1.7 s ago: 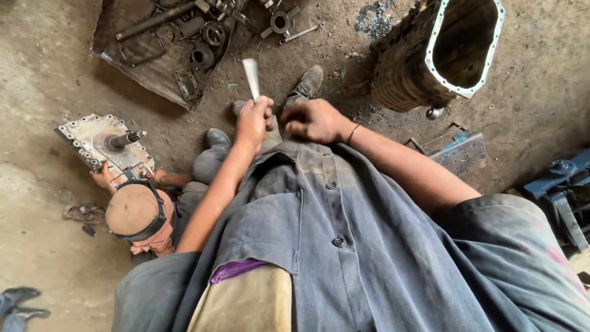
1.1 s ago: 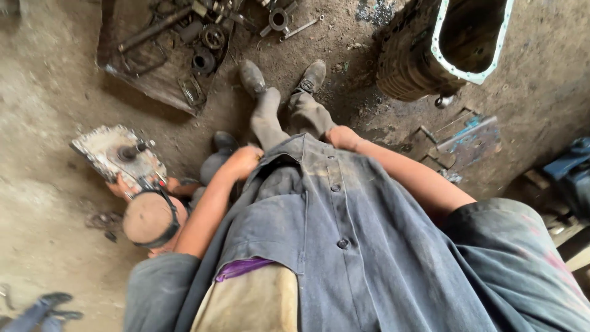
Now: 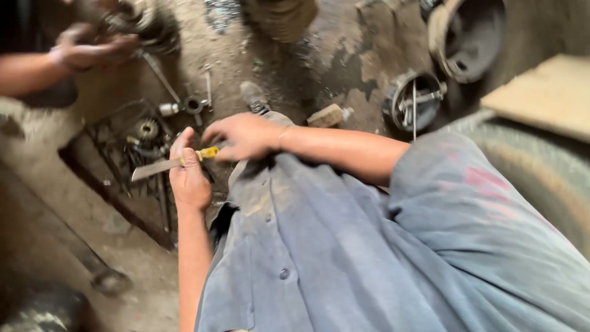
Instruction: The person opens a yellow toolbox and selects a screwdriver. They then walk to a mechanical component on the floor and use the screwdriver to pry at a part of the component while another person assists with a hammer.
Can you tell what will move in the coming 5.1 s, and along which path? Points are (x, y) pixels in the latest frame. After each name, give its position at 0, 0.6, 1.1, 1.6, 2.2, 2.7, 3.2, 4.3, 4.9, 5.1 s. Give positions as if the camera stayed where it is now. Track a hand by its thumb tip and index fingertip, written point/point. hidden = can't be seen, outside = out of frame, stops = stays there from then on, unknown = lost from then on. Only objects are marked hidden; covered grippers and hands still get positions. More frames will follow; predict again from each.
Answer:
yellow-handled flat blade tool: (177, 162) (285, 110) (272, 105) (256, 109) (235, 52) outside outside (156, 2) (152, 7) (150, 9)
left hand: (192, 150)/(195, 135) (215, 177)/(214, 176) (231, 228)/(227, 229) (230, 223)/(230, 226) (276, 202)/(275, 201) (199, 102)/(202, 108) (135, 59)/(128, 57) (159, 70)/(154, 69) (160, 59)/(152, 52) (157, 41)/(147, 38)
right hand: (223, 156)/(215, 140) (301, 117)/(304, 113) (288, 113)/(290, 109) (262, 121)/(269, 112) (328, 136)/(329, 130) (223, 16)/(227, 17) outside (171, 9)/outside (167, 13)/(153, 4) (165, 16)/(149, 6)

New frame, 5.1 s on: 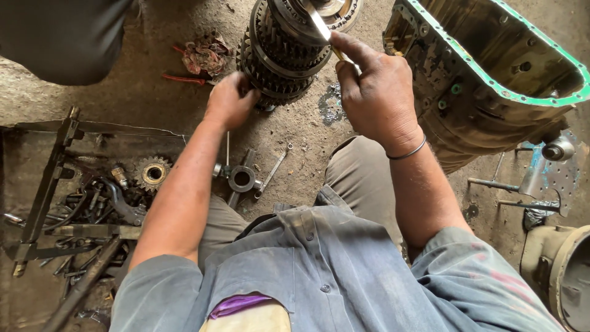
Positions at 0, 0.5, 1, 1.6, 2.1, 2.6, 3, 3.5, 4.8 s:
left hand: (258, 92)/(248, 83) (319, 51)/outside (310, 49)/outside (304, 49)/outside (304, 53)/outside (299, 53)/outside stops
right hand: (343, 61)/(331, 35) (344, 63)/(333, 37) (352, 70)/(343, 44) (344, 73)/(340, 43) (350, 75)/(344, 45) (344, 75)/(338, 45) (345, 76)/(338, 48) (342, 72)/(334, 48) (340, 66)/(332, 43)

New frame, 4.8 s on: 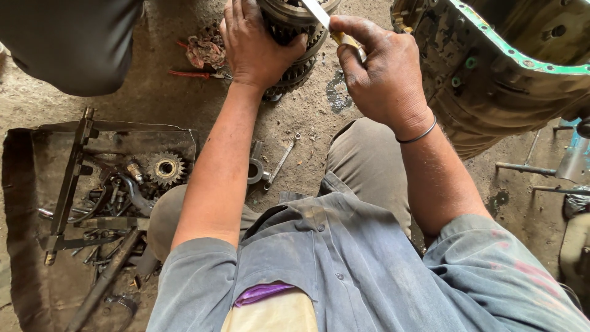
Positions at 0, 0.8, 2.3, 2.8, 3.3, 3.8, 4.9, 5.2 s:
yellow-handled flat blade tool: (329, 25) (334, 27) (330, 25) (324, 28) (350, 39) (352, 31) (323, 20) (320, 19)
right hand: (344, 46)/(334, 22) (350, 43)/(341, 24) (341, 40)/(333, 16) (334, 50)/(327, 18) (349, 46)/(338, 27) (356, 42)/(341, 22) (335, 49)/(327, 16) (331, 49)/(325, 17)

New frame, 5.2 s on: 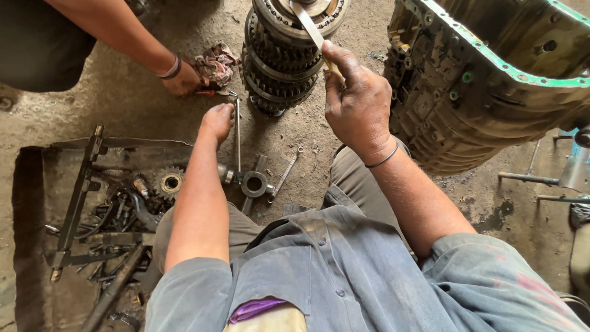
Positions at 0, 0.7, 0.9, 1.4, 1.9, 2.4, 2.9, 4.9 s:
yellow-handled flat blade tool: (320, 43) (313, 45) (311, 46) (306, 49) (299, 57) (283, 62) stops
left hand: (234, 99)/(235, 101) (239, 103)/(234, 101) (249, 97)/(239, 94) (277, 34)/outside (286, 27)/outside (278, 28)/outside (273, 27)/outside (268, 57)/(263, 55)
right hand: (331, 70)/(324, 41) (325, 74)/(319, 47) (320, 76)/(317, 45) (314, 74)/(313, 49) (307, 71)/(291, 73) (283, 76)/(271, 81) stops

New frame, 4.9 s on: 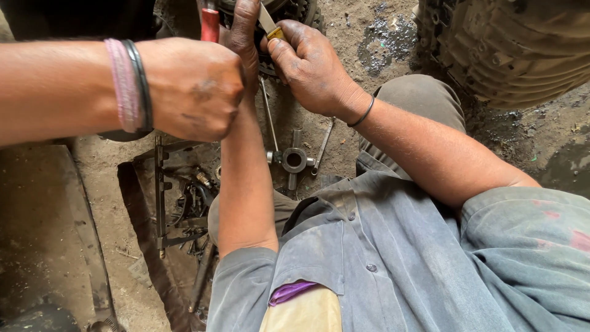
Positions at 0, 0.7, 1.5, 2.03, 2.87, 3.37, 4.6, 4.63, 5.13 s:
left hand: (244, 28)/(241, 27) outside (248, 1)/outside stops
right hand: (272, 41)/(266, 48) (272, 39)/(267, 45) (272, 38)/(269, 44) (272, 38)/(267, 47) (268, 45)/(257, 52) (264, 46)/(252, 55) (265, 46)/(254, 51) stops

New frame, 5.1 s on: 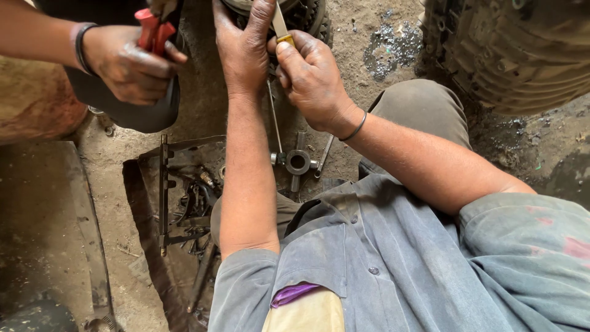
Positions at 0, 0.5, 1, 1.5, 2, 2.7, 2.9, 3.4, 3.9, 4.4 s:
long thin metal rod: (275, 116) (275, 116) (275, 116) (275, 116) (275, 116) (275, 116) (275, 116) (270, 107) (268, 153) (229, 57)
left hand: (266, 3)/outside (270, 0)/outside (270, 4)/outside (255, 126)/(255, 106) outside (240, 60)/(239, 56) (284, 124)/(269, 117) (291, 133)/(287, 133) (265, 235)/(269, 225) (250, 169)/(256, 152)
right hand: (280, 46)/(269, 51) (284, 45)/(273, 52) (283, 46)/(271, 53) (281, 47)/(270, 53) (277, 46)/(266, 52) (298, 79)/(295, 81) (294, 71)/(296, 79) (288, 43)/(277, 47) stops

